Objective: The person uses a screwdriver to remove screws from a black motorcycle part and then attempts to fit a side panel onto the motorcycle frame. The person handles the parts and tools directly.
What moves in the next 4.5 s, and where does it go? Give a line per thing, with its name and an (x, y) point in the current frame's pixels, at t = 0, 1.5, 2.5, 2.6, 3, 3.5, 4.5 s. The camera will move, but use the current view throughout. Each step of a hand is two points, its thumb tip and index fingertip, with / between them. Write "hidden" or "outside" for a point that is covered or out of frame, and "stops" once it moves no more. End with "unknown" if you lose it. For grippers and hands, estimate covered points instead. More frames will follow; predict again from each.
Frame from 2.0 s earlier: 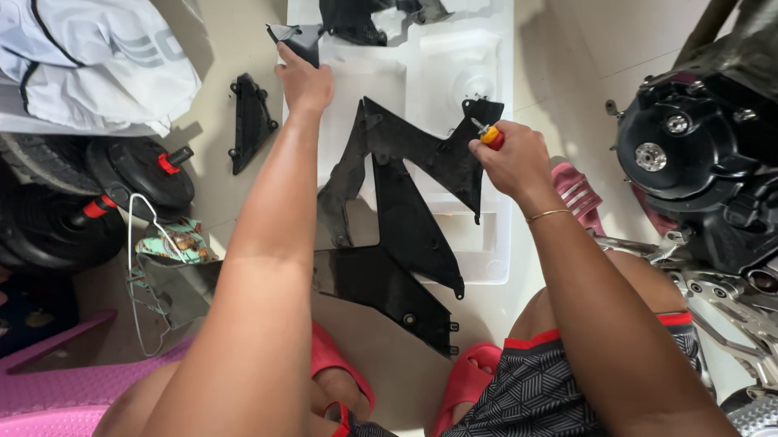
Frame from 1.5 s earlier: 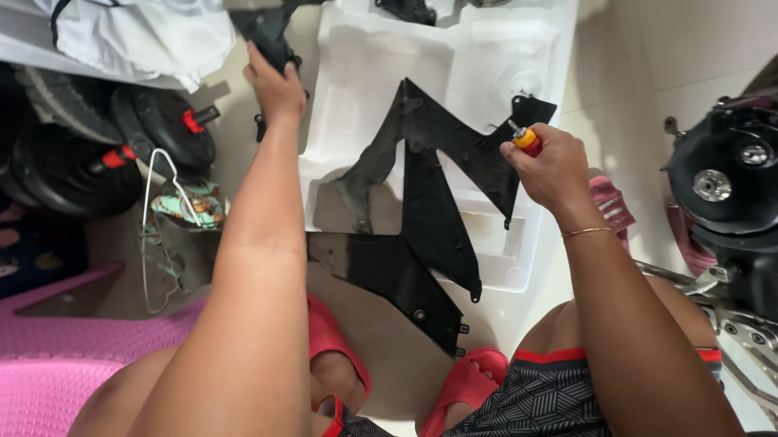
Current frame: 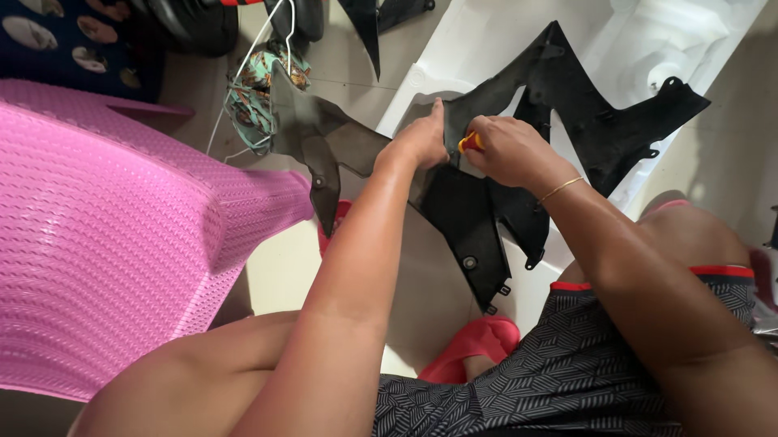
stubby red and yellow screwdriver: (470, 142) hidden hidden (469, 163) hidden hidden (463, 165)
left hand: (442, 155)/(433, 97) (442, 154)/(432, 152) (450, 166)/(444, 164) stops
right hand: (468, 151)/(475, 136) (447, 159)/(455, 150) (468, 154)/(486, 160) (472, 150)/(488, 160) (461, 169)/(472, 159) (462, 161)/(477, 154) (458, 172)/(467, 135)

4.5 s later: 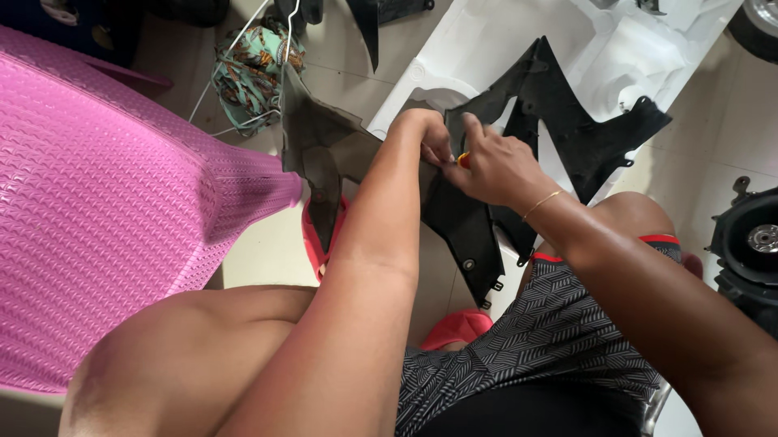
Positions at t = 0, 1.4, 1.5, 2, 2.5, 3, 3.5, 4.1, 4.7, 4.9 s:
stubby red and yellow screwdriver: (463, 159) (466, 163) (472, 163) (447, 158) (444, 162) (508, 144) (479, 172) (480, 175) (493, 174) (479, 174)
left hand: (443, 161)/(438, 161) (448, 161)/(444, 161) (448, 161)/(444, 161) (450, 150)/(441, 154) (446, 152)/(441, 155) (454, 158)/(450, 156) (457, 159)/(458, 140) (455, 164)/(456, 149) stops
right hand: (459, 166)/(469, 130) (462, 164)/(478, 157) (465, 168)/(480, 136) (460, 167)/(460, 139) (454, 181)/(455, 157) (489, 158)/(494, 148) (467, 175)/(484, 164) (466, 179)/(485, 170) (472, 169)/(491, 176) (467, 174)/(490, 174)

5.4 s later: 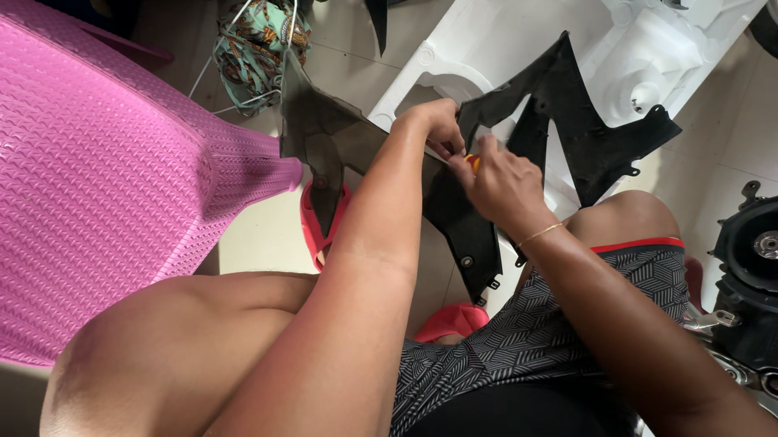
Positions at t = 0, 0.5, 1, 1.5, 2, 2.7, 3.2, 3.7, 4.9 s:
stubby red and yellow screwdriver: (472, 161) (476, 171) (479, 162) (478, 166) (476, 166) (465, 160) (475, 160) (497, 152) (551, 112)
narrow dusty black trim piece: (506, 97) (508, 95) (506, 93) (507, 95) (506, 94) (506, 91) (504, 92) (515, 55) (551, 26)
left hand: (458, 152)/(460, 138) (463, 153)/(465, 136) (461, 152)/(464, 138) (461, 152)/(464, 137) (462, 150)/(463, 139) (459, 142)/(454, 137) (458, 144)/(455, 138) (475, 113)/(477, 100) (525, 78)/(524, 59)
right hand: (456, 169)/(482, 150) (465, 174)/(483, 150) (470, 162)/(487, 155) (465, 168)/(487, 151) (473, 167)/(485, 163) (458, 158)/(470, 168) (465, 161)/(472, 159) (481, 148)/(484, 146) (530, 104)/(536, 104)

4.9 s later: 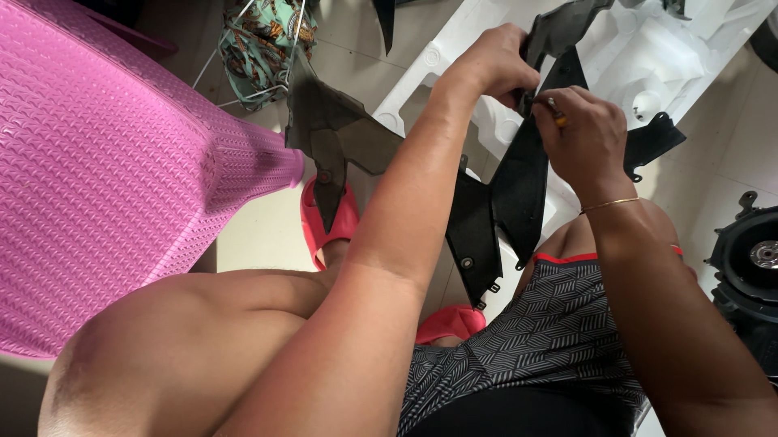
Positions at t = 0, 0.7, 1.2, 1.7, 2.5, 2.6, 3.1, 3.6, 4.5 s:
stubby red and yellow screwdriver: (557, 114) (559, 105) (562, 99) (565, 102) (514, 78) (521, 76) hidden hidden (677, 122)
narrow dusty black trim piece: (559, 29) (560, 28) (563, 26) (557, 29) (499, 28) (500, 29) (480, 20) outside outside
left hand: (531, 80)/(530, 61) (535, 80)/(530, 56) (539, 74)/(534, 54) (534, 77)/(529, 61) (496, 60)/(487, 60) (496, 57)/(491, 57) (477, 27)/(475, 36) outside/(420, 18) (534, 169)/(508, 156)
right hand: (536, 106)/(542, 106) (539, 99)/(545, 103) (543, 86)/(545, 112) (541, 99)/(549, 103) (498, 69)/(514, 87) (498, 66)/(511, 80) (527, 62)/(530, 87) (549, 116)/(538, 136) (644, 120)/(665, 154)

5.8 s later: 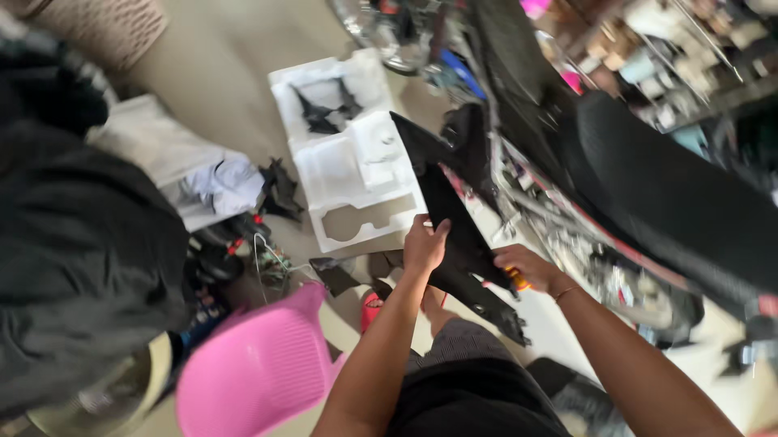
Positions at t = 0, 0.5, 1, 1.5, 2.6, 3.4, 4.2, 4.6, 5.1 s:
stubby red and yellow screwdriver: (517, 278) outside outside outside hidden hidden hidden hidden hidden
large black Suzuki Raider side fairing: (459, 237) (573, 353) outside outside outside outside outside outside outside
left hand: (448, 221)/(427, 216) (574, 353)/(549, 318) outside/(632, 415) outside outside outside outside outside (713, 326)/(698, 319)
right hand: (497, 256)/(485, 262) (609, 412)/(571, 403) outside outside outside outside outside outside outside

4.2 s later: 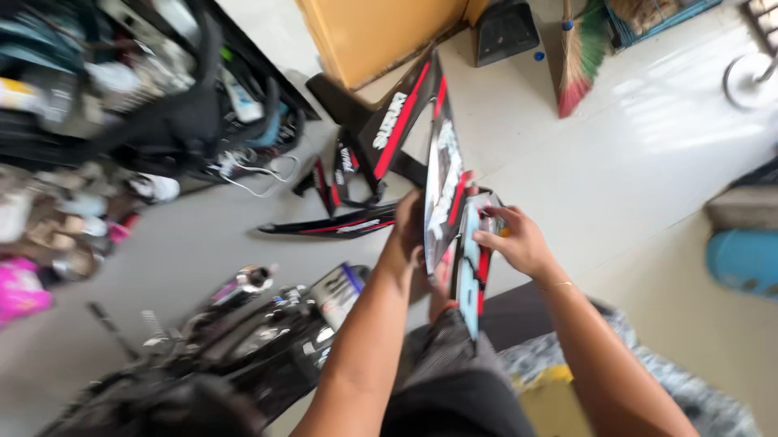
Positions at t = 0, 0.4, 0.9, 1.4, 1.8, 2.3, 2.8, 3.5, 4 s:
stubby red and yellow screwdriver: hidden hidden hidden hidden hidden hidden (433, 205) (346, 234) (212, 406)
large black Suzuki Raider side fairing: (445, 194) (426, 159) (403, 133) (402, 142) (396, 146) (394, 145) (383, 149) stops
left hand: (422, 196)/(454, 179) (414, 184)/(429, 176) (385, 212)/(381, 212) (402, 223)/(395, 223) (404, 228)/(400, 229) (408, 209)/(404, 210) (413, 220)/(411, 221) (322, 245)/(320, 238) outside
right hand: (475, 245)/(490, 216) (427, 181)/(448, 176) (412, 145)/(430, 144) (411, 148)/(424, 160) (405, 153)/(415, 162) (416, 156)/(415, 152) (430, 197)/(429, 203) (356, 239)/(344, 232) (202, 403)/(195, 397)

